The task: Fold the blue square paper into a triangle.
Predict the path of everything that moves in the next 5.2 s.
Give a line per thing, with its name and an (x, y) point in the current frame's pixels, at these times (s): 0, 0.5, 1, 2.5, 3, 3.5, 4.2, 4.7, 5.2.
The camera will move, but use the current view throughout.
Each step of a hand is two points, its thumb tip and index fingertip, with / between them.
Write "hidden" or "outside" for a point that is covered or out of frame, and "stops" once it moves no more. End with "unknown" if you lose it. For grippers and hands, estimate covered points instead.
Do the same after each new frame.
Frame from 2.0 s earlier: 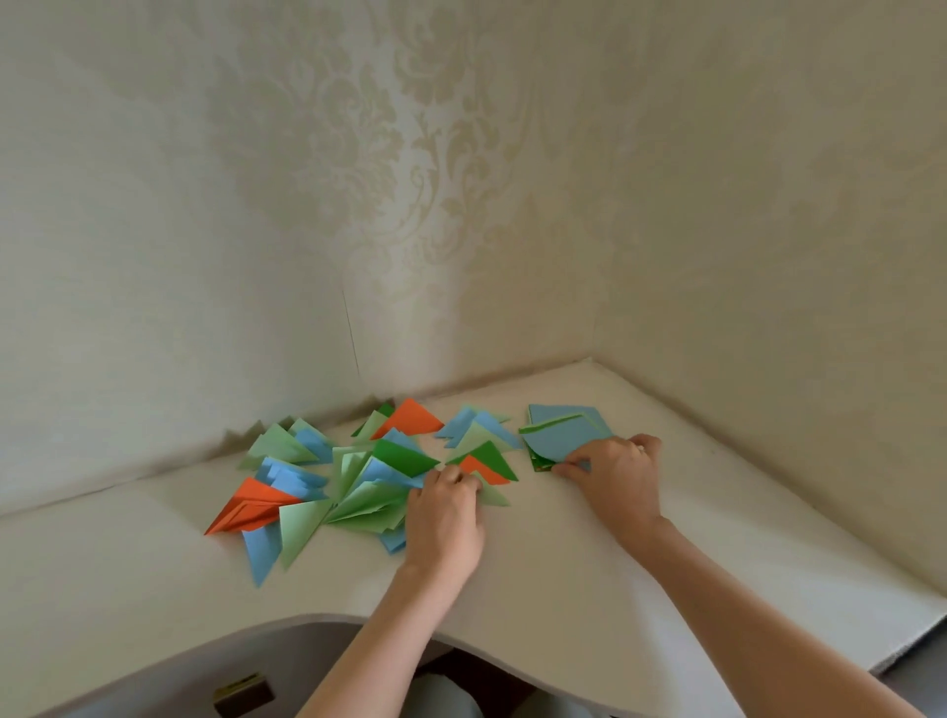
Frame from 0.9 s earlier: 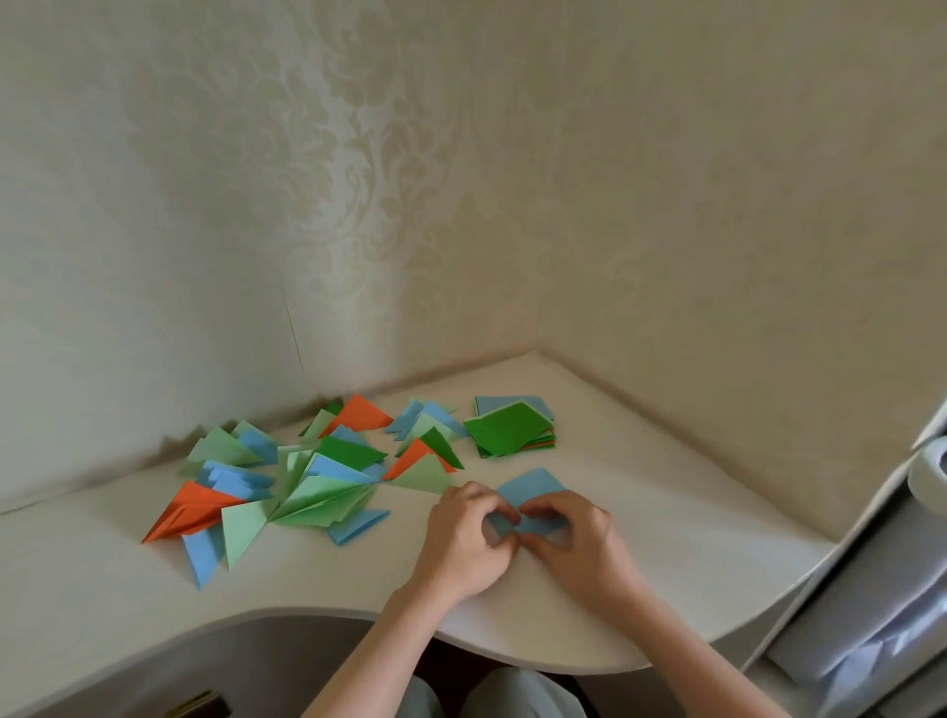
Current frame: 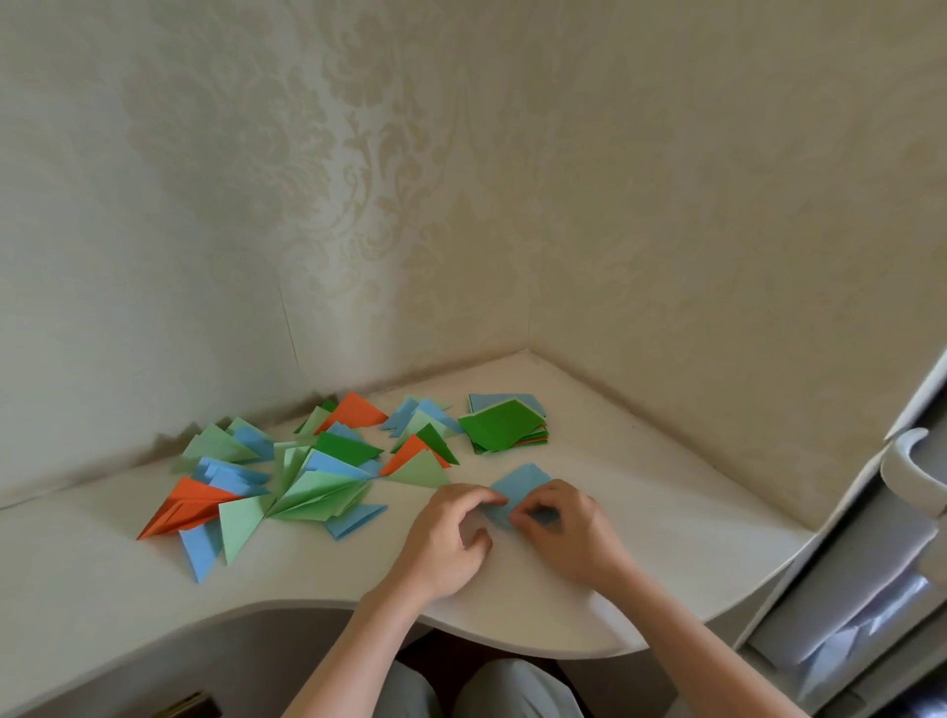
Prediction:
blue square paper: (518, 493) (514, 503) (514, 505) (473, 523) (468, 514) (467, 521) (471, 519) (468, 521) (431, 472)
left hand: (483, 528)/(504, 496) (496, 523)/(508, 520) (512, 515)/(508, 493) (443, 535)/(457, 515) (466, 507)/(455, 495) (432, 523)/(440, 510) (475, 507)/(449, 493) (460, 519)/(451, 496) (407, 457)/(406, 459)
right hand: (513, 515)/(514, 515) (516, 537)/(524, 529) (514, 528)/(517, 505) (500, 553)/(490, 503) (474, 512)/(488, 498) (496, 522)/(495, 495) (498, 519)/(492, 496) (497, 523)/(493, 501) (492, 449)/(495, 430)

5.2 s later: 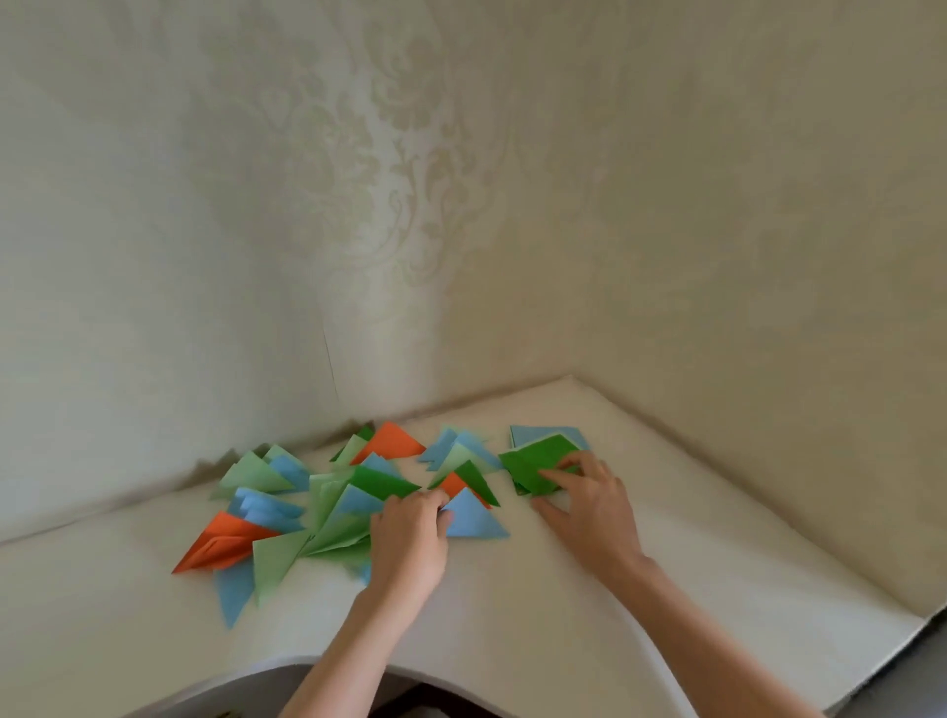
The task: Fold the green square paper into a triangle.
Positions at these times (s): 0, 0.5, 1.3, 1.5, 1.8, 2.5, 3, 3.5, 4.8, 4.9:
dark green square paper: (537, 462) (565, 473) (579, 562) (579, 561) (575, 559) (559, 567) (554, 587) (550, 579) (533, 601) (522, 598)
light green square paper: hidden (549, 465) (567, 507) stops
left hand: (445, 498)/(443, 500) (451, 500)/(457, 500) (560, 604)/(559, 590) (563, 592)/(556, 590) (564, 588)/(562, 574) (515, 600)/(551, 572) (526, 602)/(538, 594) (550, 584)/(544, 563) (544, 618)/(543, 579) (511, 609)/(530, 579)
right hand: (535, 493)/(539, 470) (566, 499)/(569, 494) (564, 608)/(571, 607) (570, 605)/(572, 595) (569, 602)/(569, 571) (575, 592)/(574, 591) (580, 616)/(574, 618) (554, 602)/(570, 611) (628, 634)/(568, 557) (589, 637)/(540, 563)

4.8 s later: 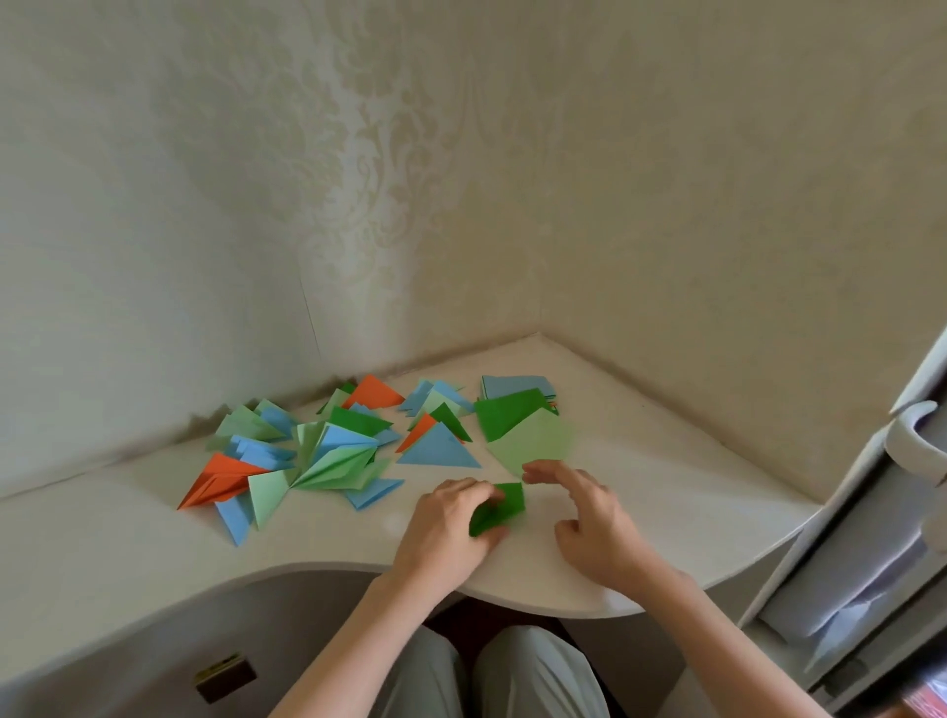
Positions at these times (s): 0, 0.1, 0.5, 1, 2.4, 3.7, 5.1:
dark green square paper: (499, 506) (487, 504) (467, 492) (465, 493) (438, 455) (413, 465) (413, 465)
light green square paper: (531, 440) (531, 440) (531, 440) (531, 440) (532, 442) (530, 471) (518, 483)
left hand: (509, 520)/(507, 490) (480, 516)/(496, 492) (458, 498)/(458, 482) (455, 494)/(456, 482) (431, 452)/(426, 439) (514, 493)/(520, 479) (502, 488)/(508, 477)
right hand: (578, 528)/(528, 471) (546, 531)/(504, 478) (485, 502)/(493, 481) (485, 501)/(493, 471) (538, 484)/(535, 442) (517, 495)/(529, 481) (523, 498)/(535, 508)

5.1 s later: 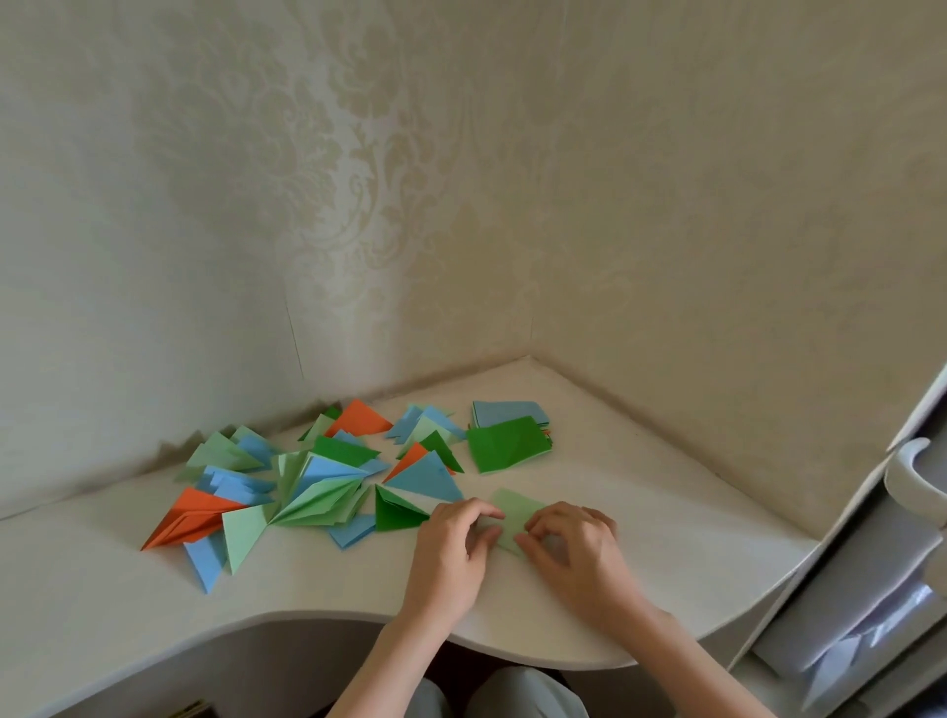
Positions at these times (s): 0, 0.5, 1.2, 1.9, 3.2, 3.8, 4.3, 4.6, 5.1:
light green square paper: (513, 518) (512, 519) (533, 524) (499, 521) (504, 525) (419, 476) (409, 495) stops
dark green square paper: (507, 443) (507, 443) (507, 443) (507, 443) (507, 443) (505, 443) (542, 483) (549, 502) (547, 504)
left hand: (497, 525)/(503, 513) (488, 521)/(498, 502) (550, 552)/(519, 482) (492, 524)/(478, 513) (492, 512)/(488, 478) (412, 463)/(417, 459) (495, 485)/(516, 456) (528, 527)/(537, 497) (534, 519)/(537, 494)
right hand: (519, 535)/(532, 545) (525, 543)/(521, 514) (578, 541)/(546, 509) (506, 520)/(523, 508) (522, 527)/(519, 509) (485, 468)/(496, 428) (528, 506)/(527, 506) (537, 528)/(531, 527) (533, 520)/(534, 513)

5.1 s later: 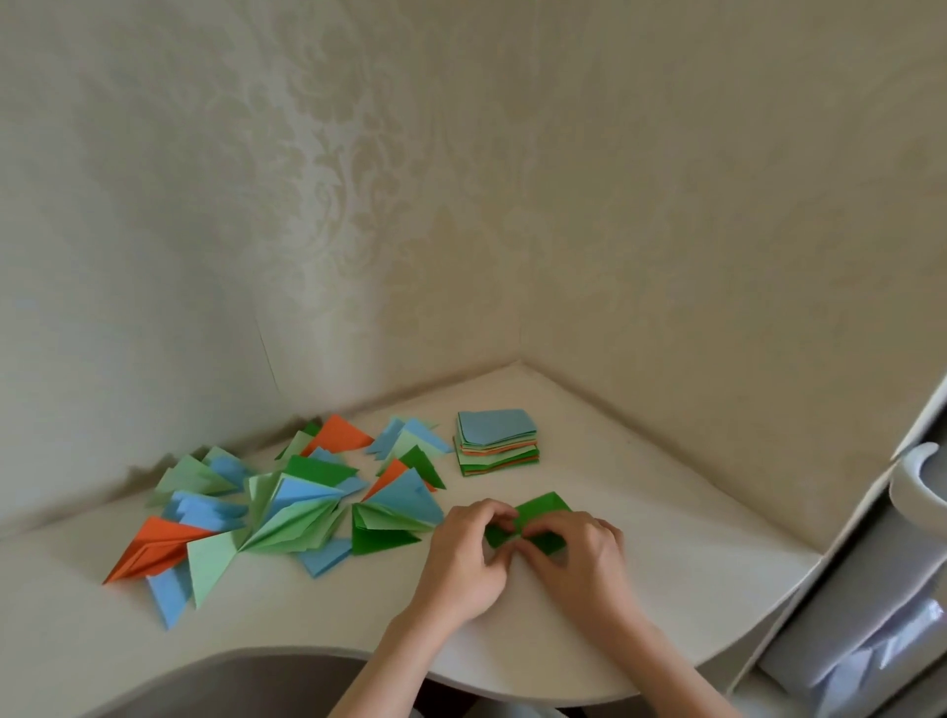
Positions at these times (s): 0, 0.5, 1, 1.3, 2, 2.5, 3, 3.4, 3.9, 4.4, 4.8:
dark green square paper: (533, 521) (534, 520) (521, 514) (521, 512) (578, 506) (540, 541) (535, 543) (519, 544) (524, 552) (519, 546) (519, 547)
light green square paper: hidden (516, 547) (513, 539) (505, 545) (516, 506) stops
left hand: (517, 538)/(521, 511) (496, 537)/(513, 510) (495, 543)/(507, 515) (509, 556)/(508, 528) (521, 536)/(519, 515) (511, 543)/(516, 534) (493, 547)/(514, 533) (494, 566)/(512, 530) (488, 583)/(511, 578) (518, 545)/(510, 524) (492, 551)/(494, 531)
right hand: (516, 540)/(518, 532) (524, 541)/(515, 521) (521, 525)/(521, 531) (518, 538)/(534, 543) (573, 506)/(580, 513) (518, 562)/(524, 563) (517, 562)/(524, 556) (515, 550)/(521, 556) (527, 590)/(535, 572) (521, 556)/(540, 559) (536, 556)/(531, 526)

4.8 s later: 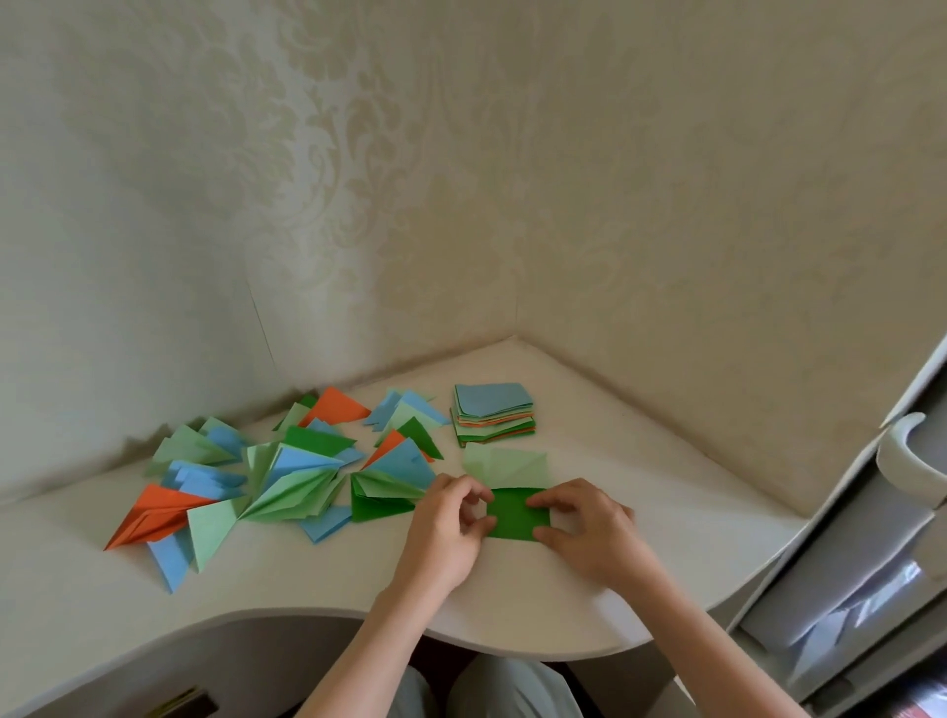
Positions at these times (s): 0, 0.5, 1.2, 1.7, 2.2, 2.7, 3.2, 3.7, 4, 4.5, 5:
blue square paper: (402, 463) (402, 463) (402, 463) (402, 463) (402, 463) (402, 463) (402, 463) (390, 464) (422, 447) (419, 456) (419, 456)
dark green square paper: (376, 505) (376, 505) (376, 505) (376, 505) (376, 505) (376, 505) (376, 505) (361, 502) (383, 469) (391, 490) (391, 490)
dark green square paper: (516, 514) (527, 511) (475, 538) (467, 533) (468, 537) (471, 540) (421, 534) (384, 550) (399, 513) (386, 504) (378, 500)
light green square paper: (505, 466) (505, 466) (505, 466) (505, 466) (505, 466) (505, 466) (505, 466) (505, 466) (505, 466) (491, 472) (523, 494)
left hand: (489, 518)/(491, 499) (537, 529)/(534, 496) (428, 549)/(451, 542) (466, 525)/(461, 503) (436, 523)/(448, 510) (467, 524)/(465, 487) (412, 525)/(412, 521) (359, 558)/(360, 558) (378, 540)/(386, 529) (408, 514)/(401, 508) (491, 504)/(500, 480)
right hand: (532, 523)/(527, 494) (558, 517)/(526, 482) (489, 569)/(476, 525) (469, 527)/(477, 503) (489, 549)/(484, 513) (489, 546)/(488, 515) (490, 526)/(490, 515) (388, 483)/(399, 467) (417, 462)/(429, 458) (489, 480)/(502, 444) (513, 514)/(525, 473)

